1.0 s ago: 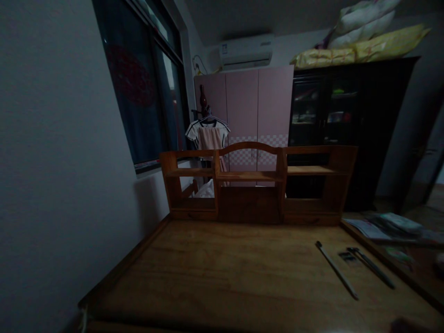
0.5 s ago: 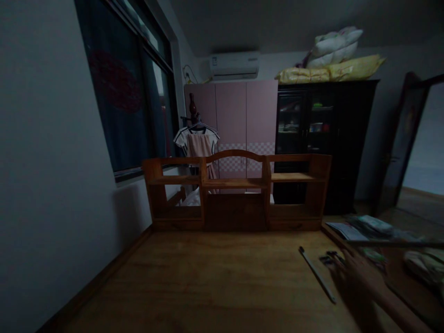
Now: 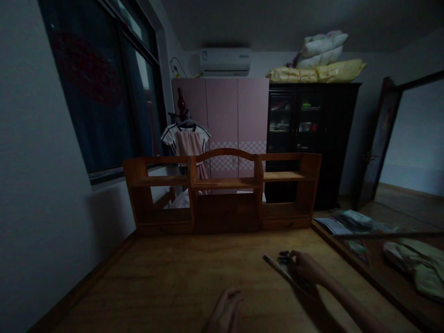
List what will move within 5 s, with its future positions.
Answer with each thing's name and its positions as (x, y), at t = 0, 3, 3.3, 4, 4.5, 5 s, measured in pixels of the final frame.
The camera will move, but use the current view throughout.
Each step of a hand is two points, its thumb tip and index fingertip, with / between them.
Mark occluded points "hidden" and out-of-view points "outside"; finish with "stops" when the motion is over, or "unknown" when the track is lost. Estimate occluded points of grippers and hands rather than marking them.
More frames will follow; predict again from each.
black and silver razor handle: (294, 263) (236, 235) (235, 240) (242, 243) (245, 245) (241, 242)
dark razor blade cartridge: (284, 253) (230, 232) (230, 240) stops
left hand: (240, 308)/(248, 300) (220, 239)/(225, 240) (227, 238)/(231, 241) (232, 243)/(235, 244) (231, 242)/(234, 243) (228, 239)/(232, 242)
right hand: (294, 266)/(289, 260) (239, 243)/(241, 243) (236, 256)/(237, 251) (242, 246)/(245, 253) stops

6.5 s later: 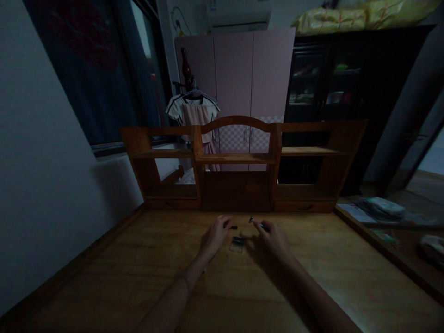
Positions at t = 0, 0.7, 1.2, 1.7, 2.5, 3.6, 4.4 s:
white toothbrush: (215, 227) (215, 227) (215, 227) (215, 227) hidden (215, 211) (232, 221)
dark razor blade cartridge: (234, 228) (234, 229) (238, 233) (242, 241) hidden hidden hidden
left hand: (230, 223)/(233, 218) (233, 228)/(234, 227) (236, 232)/(236, 232) (240, 245)/(241, 244) (232, 237)/(228, 226) (214, 214)/(218, 214) (230, 226)/(233, 227)

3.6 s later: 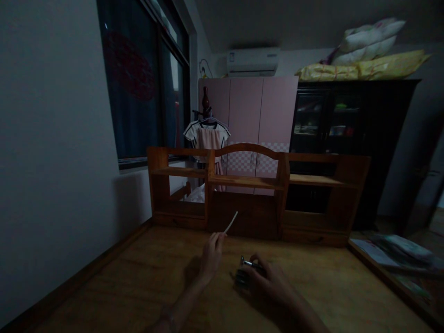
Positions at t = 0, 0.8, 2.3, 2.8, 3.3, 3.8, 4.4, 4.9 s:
white toothbrush: (224, 233) (244, 248) (247, 248) (247, 248) (246, 245) (246, 248) (247, 250) (249, 251)
left hand: (223, 236)/(226, 237) (238, 251)/(241, 253) (242, 254)/(243, 246) (241, 253)/(242, 247) (240, 252)/(241, 248) (240, 253)/(241, 247) stops

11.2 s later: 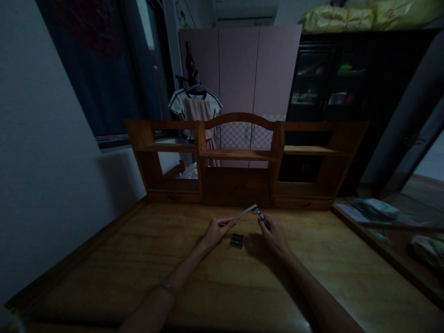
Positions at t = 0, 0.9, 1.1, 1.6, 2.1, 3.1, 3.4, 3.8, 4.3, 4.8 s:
black and silver razor handle: (264, 220) (262, 222) (264, 221) (260, 225) (261, 225) (258, 229) (262, 229) (266, 228) (268, 228) (265, 227)
right hand: (261, 220)/(260, 225) (257, 221)/(264, 228) (258, 221)/(266, 228) (256, 225)/(263, 233) (258, 224)/(260, 232) (257, 227)/(258, 233) (259, 225)/(257, 232) (262, 224)/(266, 232) (263, 221)/(268, 231) (261, 221)/(264, 230)

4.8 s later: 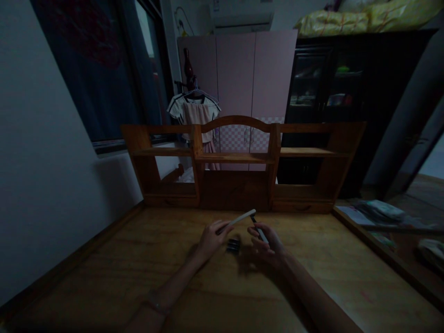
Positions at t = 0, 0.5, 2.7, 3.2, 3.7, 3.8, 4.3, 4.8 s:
white toothbrush: (233, 222) (234, 222) (225, 210) (230, 218) (234, 221) (231, 219) (232, 219) (227, 213)
left hand: (232, 226)/(233, 224) (231, 226)/(232, 225) (223, 216)/(226, 210) (228, 222)/(232, 213) (231, 225)/(236, 219) (228, 221)/(232, 216) (229, 223)/(233, 215) (225, 219)/(228, 210)

